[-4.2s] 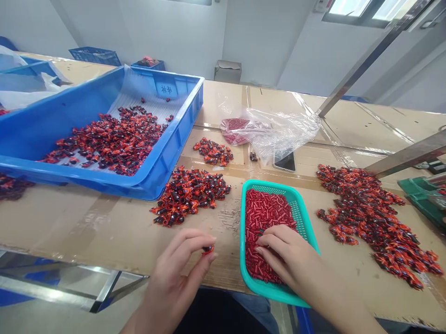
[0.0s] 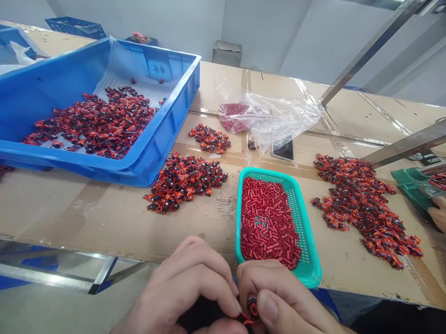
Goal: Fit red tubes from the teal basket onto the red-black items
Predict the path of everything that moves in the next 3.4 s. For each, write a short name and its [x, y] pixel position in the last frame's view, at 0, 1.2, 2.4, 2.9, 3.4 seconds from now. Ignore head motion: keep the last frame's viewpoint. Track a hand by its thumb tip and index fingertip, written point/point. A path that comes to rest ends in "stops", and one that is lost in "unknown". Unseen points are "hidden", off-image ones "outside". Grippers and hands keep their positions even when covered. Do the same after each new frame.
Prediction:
red-black plastic item: [252, 311] [247, 298] [252, 280] hidden hidden
left hand: [246, 322]/[235, 321] [228, 292]/[248, 297] [212, 267]/[218, 292] [177, 230]/[178, 243] [164, 208]/[170, 202]
right hand: [248, 298]/[264, 331] [247, 282]/[260, 325] [250, 250]/[260, 298] [336, 206]/[337, 230] unknown

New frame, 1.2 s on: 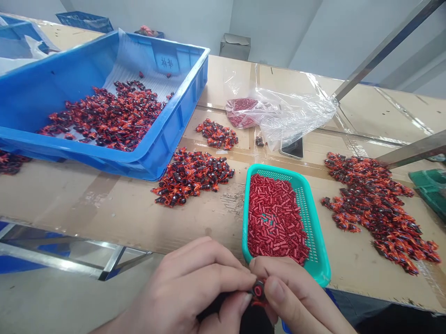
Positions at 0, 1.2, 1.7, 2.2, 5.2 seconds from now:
red-black plastic item: [258, 292] [262, 275] hidden hidden hidden
red-black plastic item: hidden hidden hidden [174, 203] [344, 207]
left hand: [238, 285]/[259, 291] [221, 260]/[228, 284] [186, 223]/[187, 236] [171, 201]/[177, 196] [166, 228]/[157, 220]
right hand: [260, 276]/[269, 319] [261, 245]/[269, 294] [349, 206]/[349, 230] unknown

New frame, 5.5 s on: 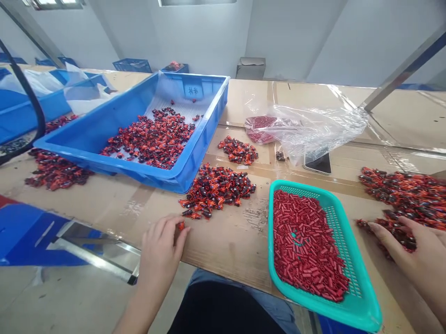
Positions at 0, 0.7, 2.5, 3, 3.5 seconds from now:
red-black plastic item: [180, 226] [253, 270] hidden hidden hidden
red-black plastic item: hidden hidden [190, 217] [190, 217] [212, 236]
left hand: [186, 226]/[184, 221] [249, 267]/[251, 262] [194, 206]/[188, 206] unknown
right hand: [380, 229]/[377, 219] [297, 250]/[294, 256] unknown

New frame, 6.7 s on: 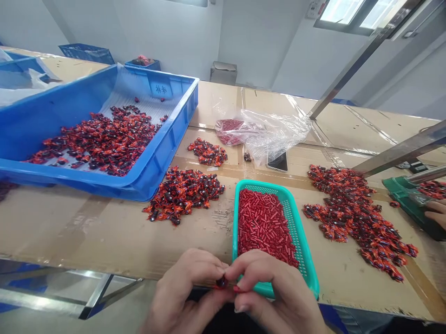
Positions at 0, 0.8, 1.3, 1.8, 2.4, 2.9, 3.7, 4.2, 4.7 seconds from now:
red-black plastic item: hidden hidden hidden hidden [204, 250] [214, 266] [220, 285] [240, 282] [260, 280]
right hand: [237, 306]/[241, 295] [220, 297]/[235, 287] [244, 321]/[231, 301] [326, 211]/[327, 199] [263, 222]/[259, 229] [265, 225]/[263, 226] [261, 227]/[260, 231] [232, 303]/[243, 293] [265, 297]/[245, 265]

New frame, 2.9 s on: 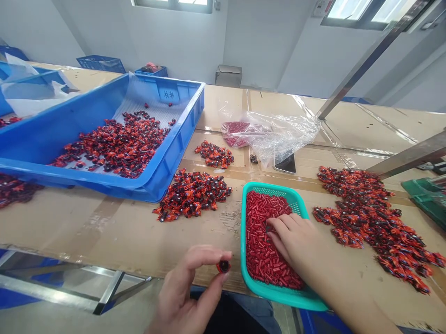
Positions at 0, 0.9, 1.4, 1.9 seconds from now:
red-black plastic item: [223, 266] [230, 285] [250, 284] [270, 283]
left hand: [217, 271]/[222, 260] [224, 281]/[224, 301] [223, 285]/[232, 321] [240, 291]/[252, 285]
right hand: [273, 228]/[271, 228] [270, 229]/[268, 233] [242, 303]/[253, 294] [276, 300]/[254, 267]

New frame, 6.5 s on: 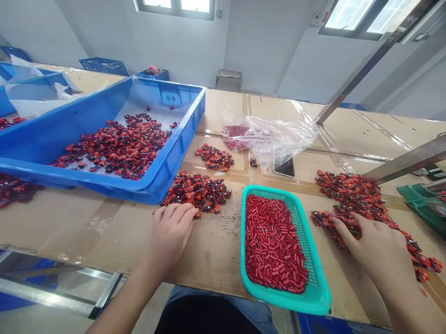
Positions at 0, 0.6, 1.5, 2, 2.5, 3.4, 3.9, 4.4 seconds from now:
red-black plastic item: hidden hidden [236, 267] [241, 284] [248, 303] [268, 283] hidden hidden
left hand: [191, 216]/[198, 212] [191, 213]/[195, 217] [233, 251]/[223, 254] [240, 271]/[215, 269] [246, 282]/[227, 279] [196, 240]/[200, 231] [182, 222]/[189, 219] [186, 222]/[195, 217]
right hand: [337, 220]/[336, 222] [272, 239]/[269, 247] [251, 278]/[249, 295] [249, 286]/[257, 299] [243, 303]/[235, 281] [280, 315]/[246, 270] [336, 216]/[335, 217] [267, 243]/[266, 249]

